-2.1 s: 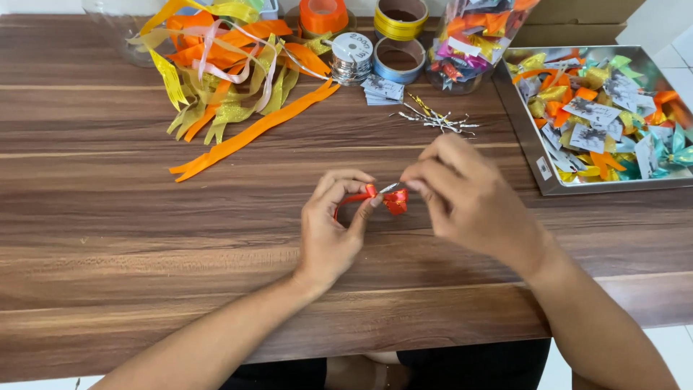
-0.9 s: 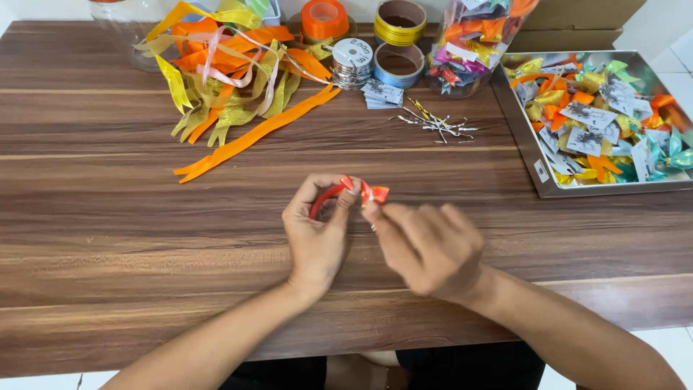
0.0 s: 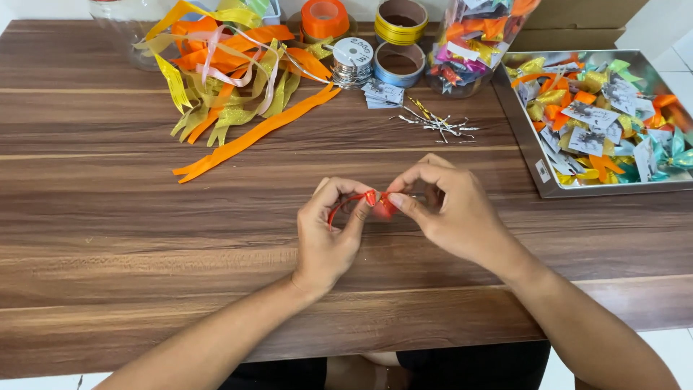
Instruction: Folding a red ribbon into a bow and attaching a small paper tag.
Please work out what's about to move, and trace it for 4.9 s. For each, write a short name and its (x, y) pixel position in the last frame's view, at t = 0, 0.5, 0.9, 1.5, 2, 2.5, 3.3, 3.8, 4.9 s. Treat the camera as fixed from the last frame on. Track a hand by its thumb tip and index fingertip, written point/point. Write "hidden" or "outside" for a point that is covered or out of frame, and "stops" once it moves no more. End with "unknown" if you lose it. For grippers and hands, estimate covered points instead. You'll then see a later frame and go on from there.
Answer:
red ribbon: (375, 199) (373, 198) (376, 198) (383, 198) (397, 198) (387, 199) (386, 202) (383, 200) (377, 196)
silver twist tie: (415, 196) (401, 166) (400, 188) (419, 192) (421, 192) (423, 192) (418, 196) (420, 195) (402, 185)
left hand: (380, 197)/(375, 195) (378, 197)/(372, 192) (380, 197)/(376, 189) (366, 194)/(374, 184) (385, 200)/(386, 188) (381, 204)/(381, 190) (376, 200)/(372, 198) (398, 209)/(393, 191) (378, 198)/(374, 196)
right hand: (395, 201)/(393, 191) (398, 186)/(385, 175) (392, 200)/(387, 199) (403, 205)/(398, 209) (415, 201)/(408, 209) (407, 205)/(402, 211) (401, 209)/(395, 215) (396, 210)/(397, 219) (388, 211)/(383, 196)

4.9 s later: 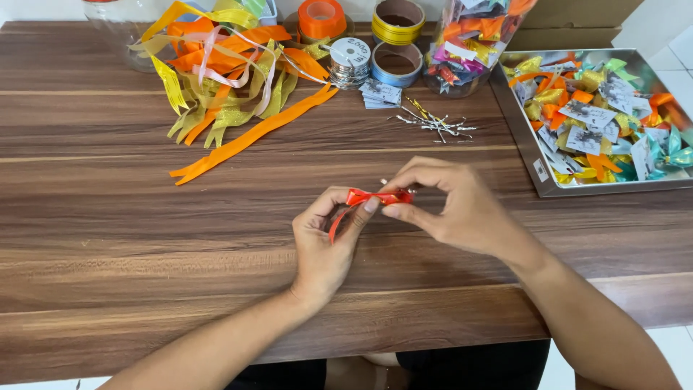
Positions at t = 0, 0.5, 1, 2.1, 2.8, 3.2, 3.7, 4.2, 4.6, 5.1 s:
red ribbon: (374, 197) (376, 195) (374, 185) (403, 188) (380, 191) (379, 193) (380, 191) (374, 183) (368, 179) (363, 180)
silver twist tie: (398, 186) (400, 182) (415, 175) (442, 149) (406, 162) (400, 162) (400, 161) (403, 167) (408, 187) (402, 175)
left hand: (375, 199)/(371, 197) (373, 191)/(370, 190) (375, 196)/(368, 181) (393, 216)/(388, 210) (370, 189)/(356, 179) (378, 193)/(362, 183) (373, 191)/(357, 184) (384, 195)/(377, 188) (378, 191)/(375, 191) (376, 192)/(367, 183)
right hand: (385, 212)/(380, 197) (377, 219)/(380, 190) (391, 184)/(385, 179) (419, 168)/(420, 142) (389, 204)/(389, 162) (384, 202)/(387, 163) (392, 190)/(390, 162) (384, 189)/(389, 169) (383, 193)/(383, 193) (386, 191)/(386, 184)

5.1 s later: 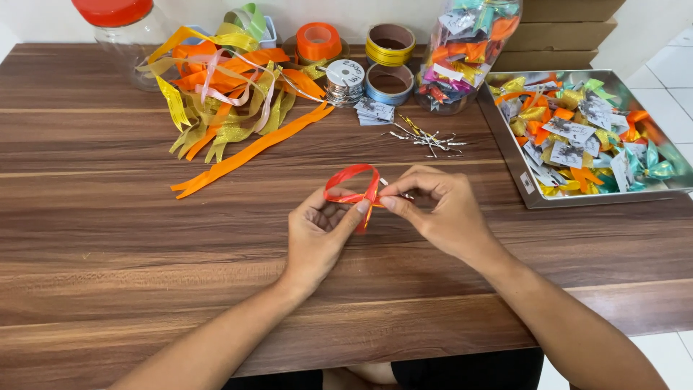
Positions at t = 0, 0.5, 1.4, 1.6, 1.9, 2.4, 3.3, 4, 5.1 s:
red ribbon: (358, 193) (365, 198) (377, 220) (379, 218) (379, 213) (380, 209) (377, 205) (377, 203) (377, 209)
silver twist tie: (395, 188) (402, 196) (383, 186) (386, 183) (384, 190) (377, 188) (383, 187) stops
left hand: (371, 204)/(362, 196) (379, 210)/(374, 204) (383, 226)/(381, 221) (391, 228)/(388, 222) (382, 225)/(373, 230) (382, 217)/(374, 214) (378, 213)/(375, 209) (375, 214)/(367, 210) (382, 216)/(372, 204)
right hand: (380, 203)/(380, 197) (381, 203)/(380, 205) (378, 213)/(379, 212) (383, 210)/(385, 212) (381, 219)/(381, 214) (380, 215)/(376, 205) (383, 210)/(379, 206) (380, 212)/(376, 206) (381, 217)/(379, 204)

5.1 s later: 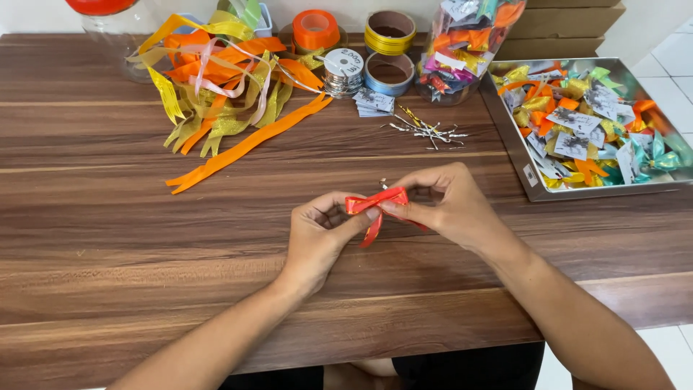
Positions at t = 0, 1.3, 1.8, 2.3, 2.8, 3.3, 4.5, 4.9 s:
red ribbon: (377, 203) (374, 207) (373, 216) (371, 214) (374, 209) (371, 210) (365, 207) (363, 202)
silver twist tie: (384, 184) (381, 180) (383, 201) (385, 201) (388, 189) (387, 188) (390, 208) (382, 207)
left hand: (382, 210)/(371, 197) (376, 212)/(371, 211) (378, 215)/(375, 210) (373, 213)/(372, 206) (378, 214)/(372, 203) (375, 215)/(369, 205) (365, 217)/(363, 200) (373, 214)/(364, 201)
right hand: (381, 210)/(379, 197) (380, 207)/(376, 205) (382, 208)/(382, 218) (382, 206)/(382, 214) (378, 209)/(382, 210) (380, 208)/(380, 213) (383, 213)/(385, 211) (383, 209)/(384, 205)

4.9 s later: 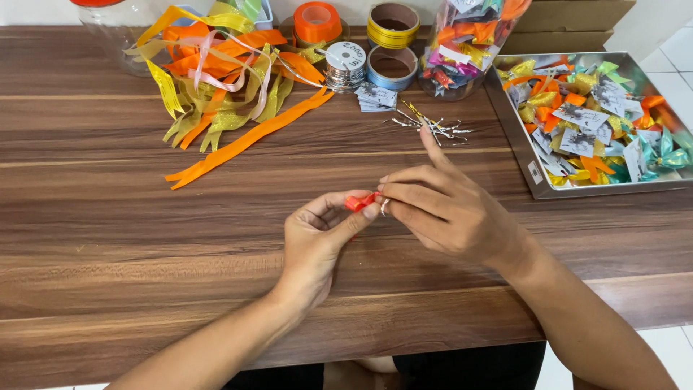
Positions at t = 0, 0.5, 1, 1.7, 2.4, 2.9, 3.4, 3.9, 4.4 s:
red ribbon: (365, 200) (366, 200) (379, 211) (375, 211) (374, 214) (373, 210) (384, 212) stops
silver twist tie: (384, 206) (386, 187) (413, 169) (385, 189) (380, 188) (388, 188) (389, 191) stops
left hand: (375, 212)/(366, 199) (367, 208)/(361, 200) (379, 213)/(375, 205) (382, 217)/(375, 197) (381, 215)/(379, 214) (376, 211)/(374, 208) (375, 211)/(373, 194) (366, 214)/(365, 206) (367, 207)/(351, 199)
right hand: (385, 208)/(387, 204) (378, 210)/(372, 198) (418, 187)/(403, 183) (389, 207)/(392, 214) (380, 207)/(394, 215) (379, 218)/(377, 210) (391, 211)/(391, 209) stops

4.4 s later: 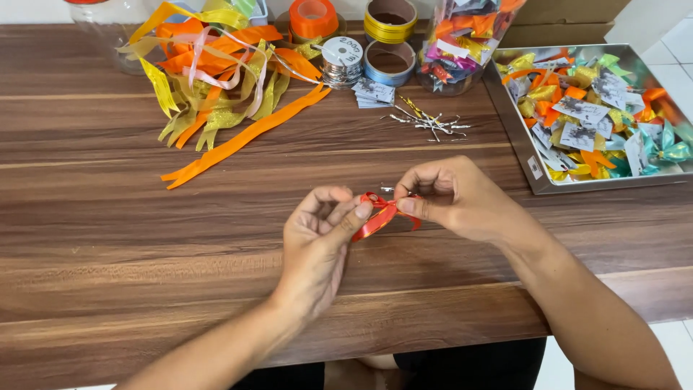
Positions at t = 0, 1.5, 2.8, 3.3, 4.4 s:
red ribbon: (384, 210) (382, 206) (377, 198) (379, 204) (379, 207)
silver twist tie: (390, 190) (387, 186) (413, 165) (402, 174) hidden
left hand: (366, 203)/(350, 195) (388, 215)/(383, 207) (372, 199)/(369, 198) (379, 204)/(375, 202) (373, 206)/(374, 205)
right hand: (395, 206)/(396, 205) (390, 207)/(390, 205) (399, 192)/(396, 177) (400, 197)/(393, 195) (402, 201)/(399, 198)

